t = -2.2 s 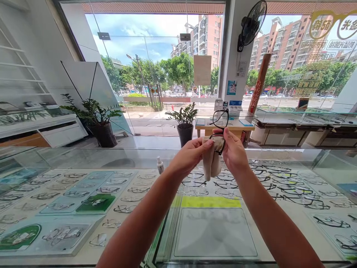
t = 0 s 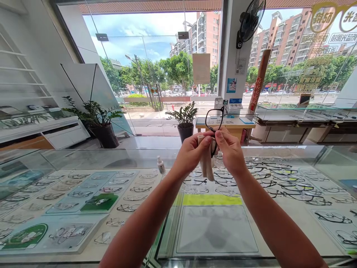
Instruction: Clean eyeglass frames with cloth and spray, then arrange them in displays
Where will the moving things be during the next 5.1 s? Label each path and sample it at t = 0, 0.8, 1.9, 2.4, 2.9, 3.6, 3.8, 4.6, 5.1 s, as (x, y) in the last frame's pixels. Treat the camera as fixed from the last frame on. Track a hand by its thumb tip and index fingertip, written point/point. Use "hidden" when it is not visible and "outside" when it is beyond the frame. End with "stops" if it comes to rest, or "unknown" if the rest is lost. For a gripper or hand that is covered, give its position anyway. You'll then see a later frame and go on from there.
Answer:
black-framed eyeglasses: (214, 131) (215, 130) (214, 130) (214, 131) (218, 129) (215, 130) (218, 128) (216, 127) (232, 124)
beige cleaning cloth: (207, 158) (208, 157) (208, 154) (210, 161) (211, 153) (211, 161) (212, 160) (205, 137) (223, 145)
left hand: (214, 137)/(217, 135) (220, 155)/(219, 133) (222, 144)/(216, 137) (208, 134)/(213, 140) (225, 149)/(220, 142) (212, 135)/(215, 143) (220, 143)/(222, 141) (208, 137)/(211, 122) (227, 151)/(231, 128)
right hand: (215, 132)/(203, 137) (219, 129)/(206, 136) (219, 129)/(207, 130) (215, 133)/(203, 133) (224, 126)/(212, 129) (218, 130)/(207, 129) (224, 125)/(213, 129) (213, 132)/(208, 129) (229, 126)/(222, 123)

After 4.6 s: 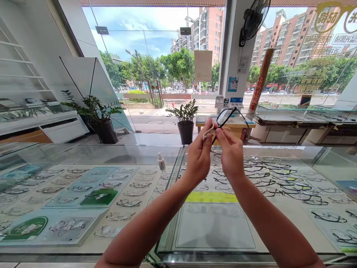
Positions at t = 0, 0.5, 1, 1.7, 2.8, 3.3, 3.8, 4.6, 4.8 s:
black-framed eyeglasses: (219, 124) (235, 122) (240, 120) (235, 132) (209, 121) (213, 119) stops
beige cleaning cloth: (209, 134) (226, 142) (224, 190) (228, 214) stops
left hand: (211, 134)/(214, 119) (230, 149)/(234, 126) (240, 176)/(244, 179) (215, 147)/(211, 143) (205, 131)/(188, 115) (202, 128)/(191, 114) (201, 127)/(191, 115) (202, 127)/(188, 114) (204, 129)/(189, 116)
right hand: (216, 129)/(211, 126) (232, 124)/(225, 121) (244, 118)/(235, 122) (237, 129)/(230, 141) (220, 134)/(229, 117) (225, 128)/(238, 117) (223, 128)/(238, 116) (222, 128)/(234, 118) (221, 129)/(234, 119)

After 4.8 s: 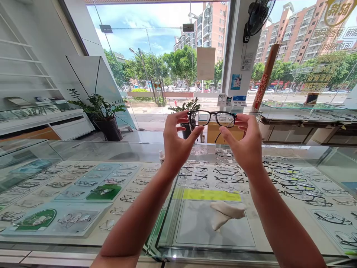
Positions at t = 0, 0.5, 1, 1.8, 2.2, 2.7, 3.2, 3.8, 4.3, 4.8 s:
black-framed eyeglasses: (214, 118) (216, 119) (216, 119) (214, 120) (214, 120) (208, 118) (210, 117) (204, 120) stops
left hand: (203, 127)/(189, 114) (207, 130)/(191, 116) (207, 130)/(191, 116) (208, 130)/(190, 116) (209, 131)/(191, 116) (196, 126)/(188, 113) (200, 127)/(186, 111) stops
right hand: (221, 127)/(235, 117) (220, 127)/(236, 118) (220, 127)/(237, 118) (219, 128)/(232, 120) (219, 128)/(232, 120) (219, 127)/(232, 117) (225, 127)/(233, 113) (220, 130)/(227, 116) (217, 132)/(225, 114) (219, 130)/(226, 117)

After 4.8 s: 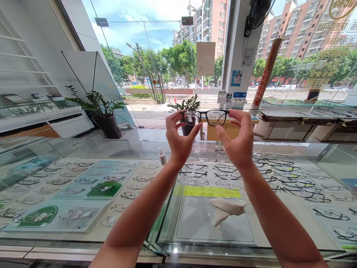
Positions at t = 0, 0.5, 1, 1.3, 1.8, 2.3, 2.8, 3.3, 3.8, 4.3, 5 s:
black-framed eyeglasses: (204, 117) (207, 119) (208, 120) (207, 120) (208, 121) (215, 130) (218, 135) (222, 128) (209, 129) (203, 145) (201, 152)
left hand: (202, 125)/(182, 112) (206, 127)/(184, 114) (206, 129)/(183, 111) (204, 128)/(185, 110) (205, 129)/(190, 111) (211, 137)/(203, 114) (214, 144)/(206, 117) (208, 130)/(200, 117) (206, 130)/(205, 132) (197, 147)/(198, 148) (196, 152)/(197, 153)
right hand: (219, 127)/(227, 113) (223, 124)/(228, 117) (236, 117)/(236, 116) (236, 119)/(234, 118) (236, 121)/(232, 119) (221, 130)/(219, 130) (220, 136)/(217, 136) (220, 129)/(218, 129) (207, 138)/(204, 134) (218, 139)/(216, 137) (215, 140)/(216, 141)

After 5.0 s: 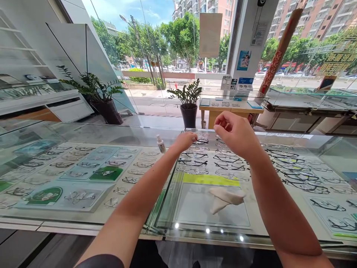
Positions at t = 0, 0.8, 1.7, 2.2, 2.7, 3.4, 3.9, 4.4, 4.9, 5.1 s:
clear pinkish-framed eyeglasses: hidden (193, 134) (210, 114) (217, 113) (214, 115) (211, 114) (207, 109) (206, 108) (202, 112) (205, 115)
left hand: (196, 140)/(197, 141) (198, 140)/(200, 143) (201, 117)/(211, 117) (210, 118)/(216, 118) (214, 117)/(211, 120) (213, 116)/(208, 120) (202, 120)/(196, 122) (200, 115)/(194, 119) (206, 116)/(199, 120) (208, 119)/(201, 122)
right hand: (217, 128)/(217, 130) (215, 129)/(215, 131) (213, 123)/(217, 125) (215, 116)/(219, 118) (214, 118)/(216, 120) (219, 118)/(220, 120) (232, 111)/(235, 112) (246, 98)/(249, 97) (219, 119)/(212, 116) (213, 124)/(205, 113)

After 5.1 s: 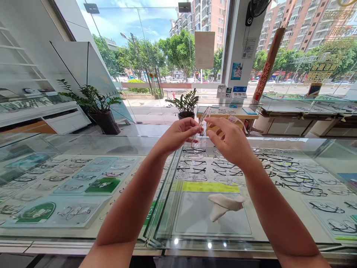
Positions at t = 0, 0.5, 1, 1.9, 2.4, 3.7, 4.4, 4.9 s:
clear pinkish-framed eyeglasses: (201, 124) (185, 114) (201, 121) (223, 142) (231, 140) (202, 164) (211, 152) (212, 150)
small white spray bottle: (158, 152) (158, 152) (158, 152) (160, 153) (161, 154) (190, 159) (192, 162) (184, 155)
left hand: (204, 129)/(198, 131) (190, 114)/(185, 119) (206, 122)/(197, 127) (163, 141)/(152, 133) (168, 150)/(165, 150) (193, 149)/(196, 160) (201, 155)/(199, 164) (191, 147)/(192, 155)
right hand: (209, 132)/(202, 123) (216, 131)/(214, 135) (203, 135)/(205, 124) (220, 150)/(217, 144) (225, 147)/(222, 144) (201, 167)/(194, 168) (211, 156)/(204, 154) (215, 153)/(207, 152)

